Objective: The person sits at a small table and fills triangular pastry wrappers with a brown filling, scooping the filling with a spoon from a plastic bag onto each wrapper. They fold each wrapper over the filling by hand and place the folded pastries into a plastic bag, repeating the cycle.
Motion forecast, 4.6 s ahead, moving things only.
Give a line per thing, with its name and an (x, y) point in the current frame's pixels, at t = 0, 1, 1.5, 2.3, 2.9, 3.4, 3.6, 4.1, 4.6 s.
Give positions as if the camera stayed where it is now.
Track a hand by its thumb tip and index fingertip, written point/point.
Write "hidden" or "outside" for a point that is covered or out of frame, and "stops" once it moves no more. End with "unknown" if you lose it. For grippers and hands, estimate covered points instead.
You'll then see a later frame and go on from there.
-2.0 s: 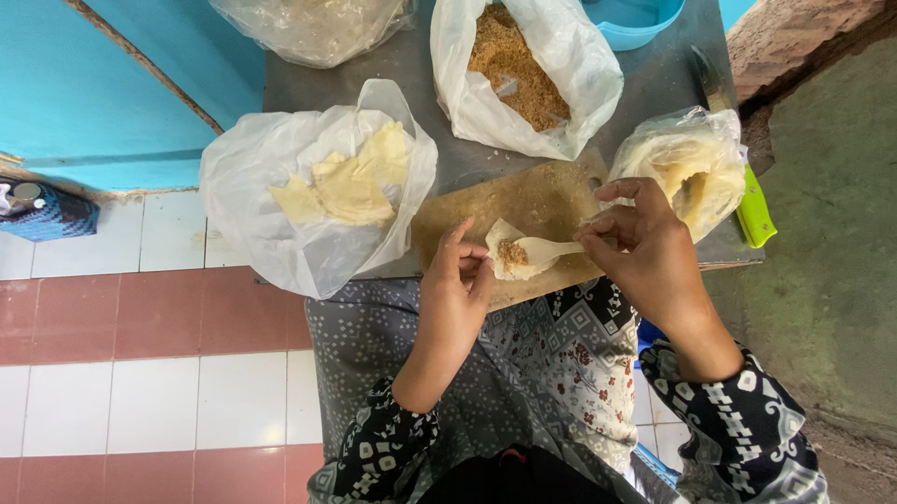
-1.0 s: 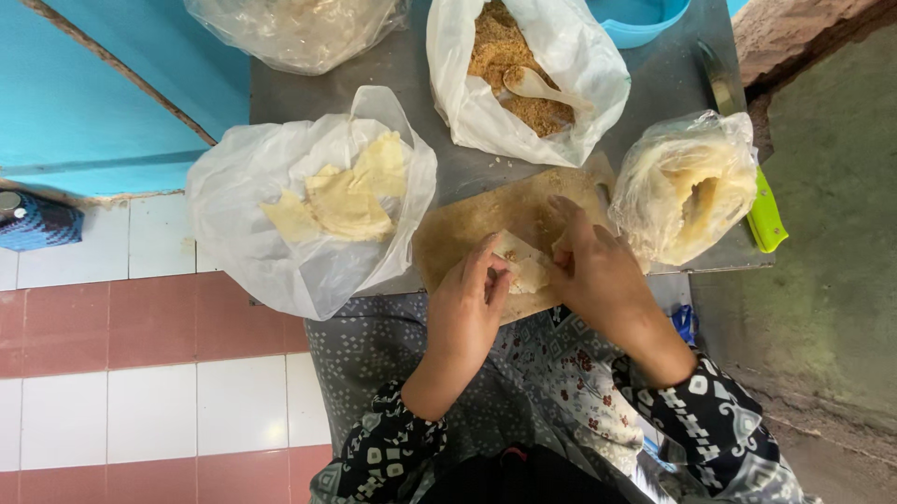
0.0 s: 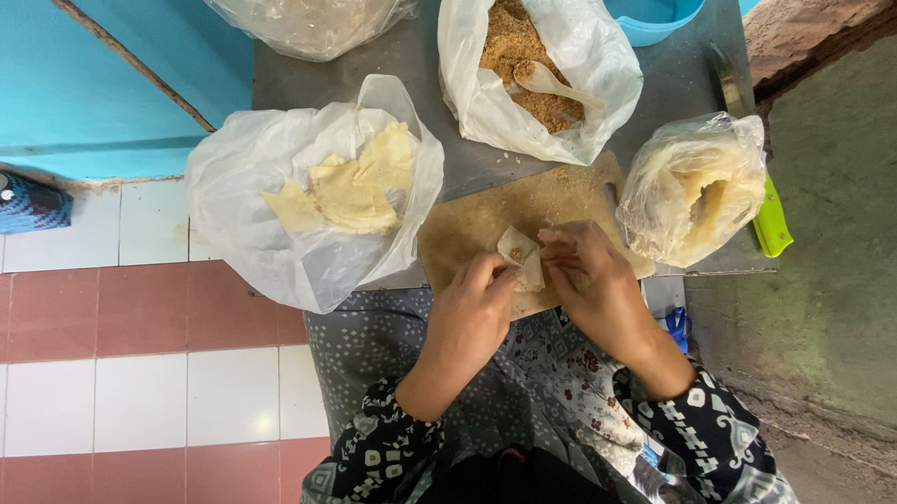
triangular pastry wrapper: (520, 259) (516, 251) (512, 254) (512, 251) (512, 248) stops
left hand: (510, 292)/(517, 273) (512, 268)/(498, 263) (508, 279)/(498, 270) (500, 274)/(494, 260) (494, 251)/(481, 248) (501, 268)/(502, 256) (499, 274)/(502, 260) (499, 261)/(497, 252) (505, 263)/(500, 246)
right hand: (548, 269)/(548, 233) (525, 266)/(543, 223) (528, 275)/(536, 245) (536, 276)/(528, 252) (528, 252)/(524, 218) (529, 243)/(528, 210) (527, 242)/(520, 207) (520, 259)/(525, 218) (515, 258)/(521, 214)

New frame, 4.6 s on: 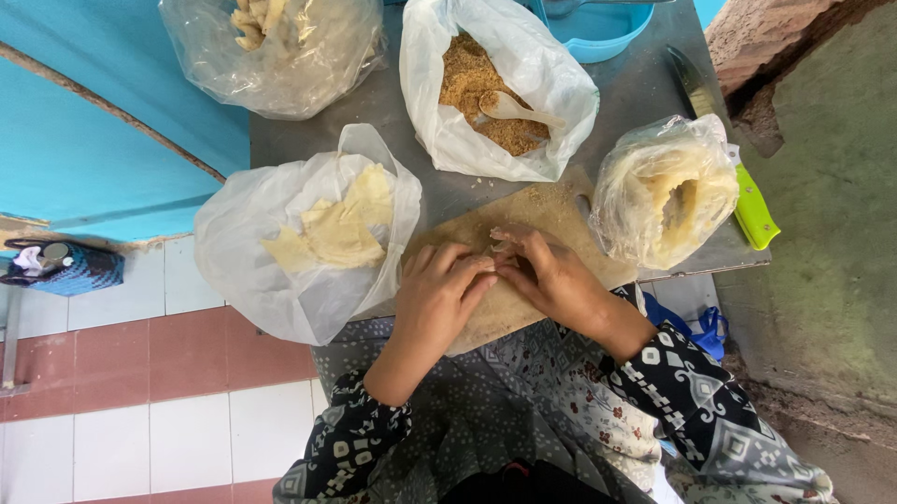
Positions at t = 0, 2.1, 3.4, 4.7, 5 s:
triangular pastry wrapper: hidden hidden (488, 267) (475, 290) (473, 286)
left hand: (490, 278)/(484, 262) (316, 245)/(308, 231) (476, 272)/(469, 246) (459, 281)/(443, 250) (453, 280)/(440, 266)

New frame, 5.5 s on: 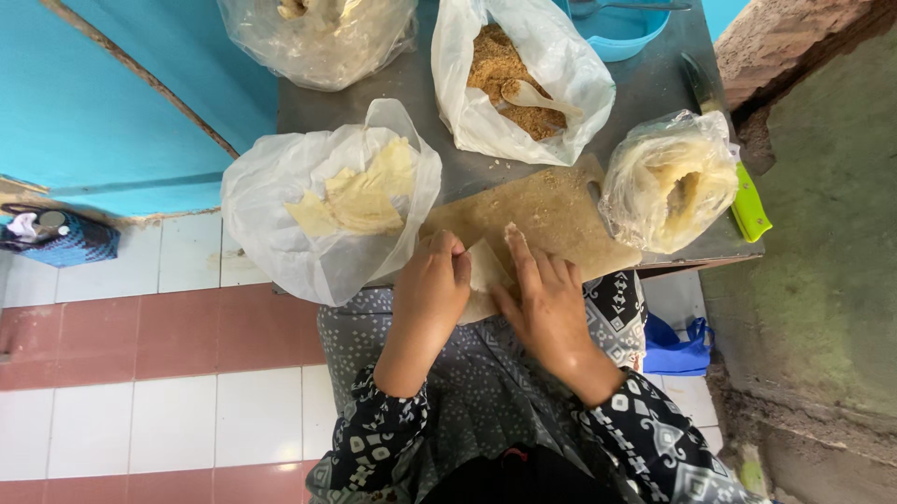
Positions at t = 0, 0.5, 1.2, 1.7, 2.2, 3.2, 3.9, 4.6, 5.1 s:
white plastic spoon: (537, 99) (537, 99) (544, 97) (555, 106) (574, 122) (522, 257) (524, 96) stops
triangular pastry wrapper: (485, 269) (511, 246) (510, 252) (511, 252) (512, 250) (513, 247) (511, 249) (504, 243) (502, 241)
left hand: (466, 254)/(456, 255) (495, 239)/(491, 238) (483, 260)/(476, 259) (487, 261)/(481, 256) (485, 258)/(480, 256) (486, 256)/(485, 247) (494, 261)/(490, 242) (498, 262)/(496, 245) (494, 271)/(494, 257)
right hand: (508, 284)/(518, 226) (543, 238)/(559, 169) (567, 91)/(579, 5) (584, 84)/(610, 27) (622, 108)/(653, 58) (564, 309)/(550, 283) (544, 238)/(554, 174) (513, 250)/(523, 187) (519, 277)/(512, 241)

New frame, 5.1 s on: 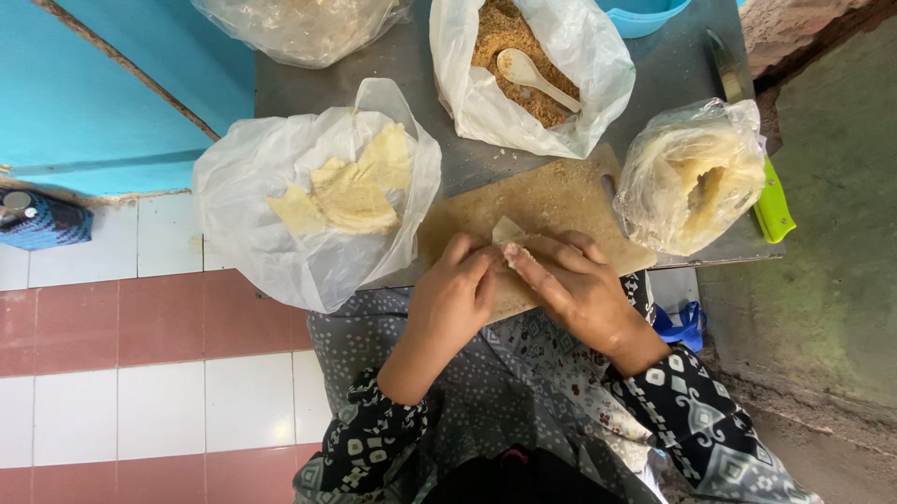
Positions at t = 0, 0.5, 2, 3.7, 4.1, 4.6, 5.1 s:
left hand: (497, 269)/(496, 254) (503, 251)/(497, 247) (501, 255)/(495, 243) (296, 232)/(297, 228) (320, 219)/(320, 210) (354, 203)/(339, 195) (364, 190)/(373, 184)
right hand: (524, 276)/(519, 241) (518, 246)/(552, 182) (511, 257)/(516, 197) (435, 183)/(403, 133) outside (346, 186)/(306, 102) (380, 153)/(380, 55)

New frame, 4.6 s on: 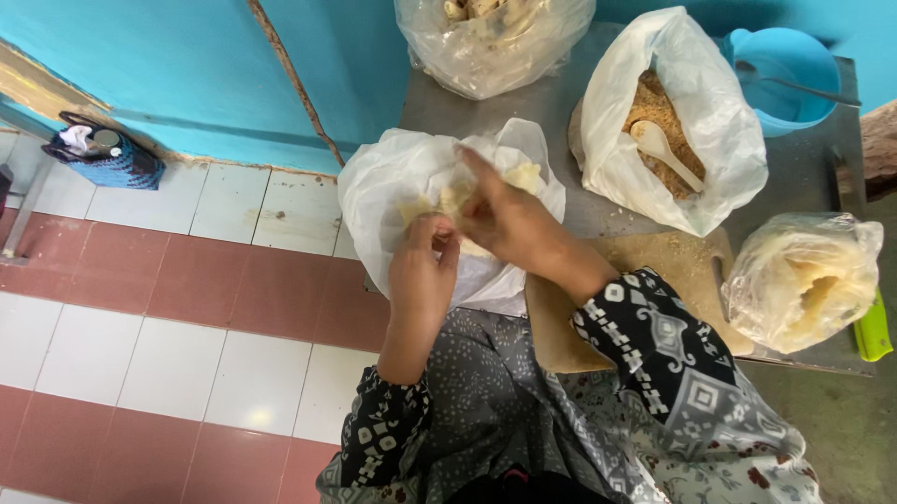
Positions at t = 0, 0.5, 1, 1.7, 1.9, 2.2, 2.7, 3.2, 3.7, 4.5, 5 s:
triangular pastry wrapper: hidden (502, 198) (501, 269) (573, 305) (611, 346) (605, 324) (593, 319) (595, 320) (602, 324) (599, 329) (596, 328)
left hand: (461, 233)/(450, 222) (480, 225)/(485, 220) (493, 247)/(494, 220) (562, 281)/(561, 270) (589, 335)/(585, 327) (590, 314)/(585, 302) (568, 315)/(557, 293) (568, 311)/(556, 309) (573, 315)/(568, 307) (576, 326)/(575, 296) (569, 324)/(572, 295)
right hand: (464, 217)/(457, 136) (521, 199)/(551, 117) (521, 246)/(534, 180) (586, 291)/(576, 207) (619, 320)/(618, 248) (804, 329)/(795, 289) (808, 348)/(788, 322) (637, 330)/(608, 283) (652, 309)/(637, 266) (675, 186)/(683, 141) (685, 178)/(692, 128)

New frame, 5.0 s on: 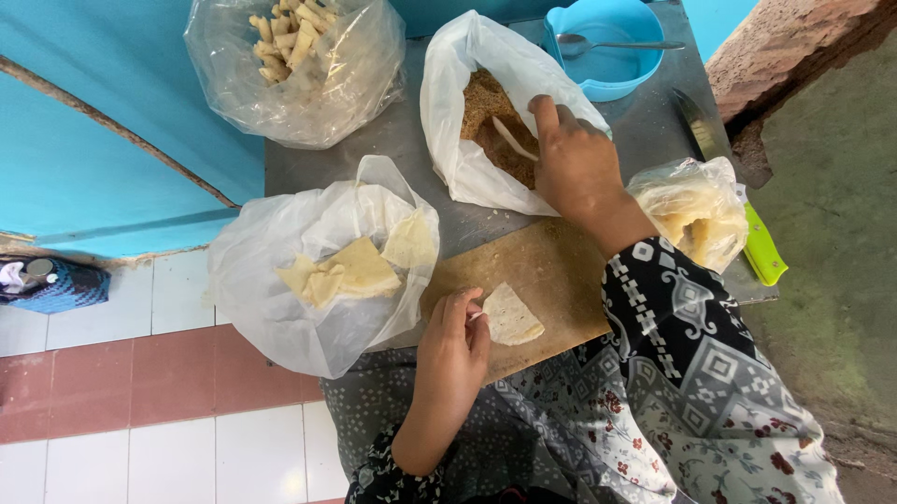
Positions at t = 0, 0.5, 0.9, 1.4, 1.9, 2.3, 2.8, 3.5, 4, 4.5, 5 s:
white plastic spoon: (513, 140) (513, 149) (510, 140) (549, 151) (542, 312) (526, 312) (533, 183) (522, 147) stops
triangular pastry wrapper: (510, 316) (510, 317) (508, 318) (510, 316) (506, 310) (511, 311) (516, 313) (504, 309) (506, 310) (505, 300) (504, 298)
left hand: (485, 320)/(479, 291) (484, 317)/(474, 290) (480, 317)/(470, 288) (479, 314)/(469, 284) (477, 310)/(464, 279) (485, 310)/(468, 277) (487, 325)/(487, 273) (494, 319)/(486, 283) (495, 326)/(498, 308) (499, 333)/(498, 316) (494, 321)/(493, 311)
right hand: (549, 150)/(535, 103) (550, 154)/(537, 120) (537, 129)/(543, 87) (583, 155)/(617, 120) (592, 328)/(611, 299) (572, 400)/(550, 369) (573, 228)/(559, 188) (521, 325)/(522, 276) (520, 336)/(516, 293) (516, 319)/(544, 287) (509, 311)/(538, 291)

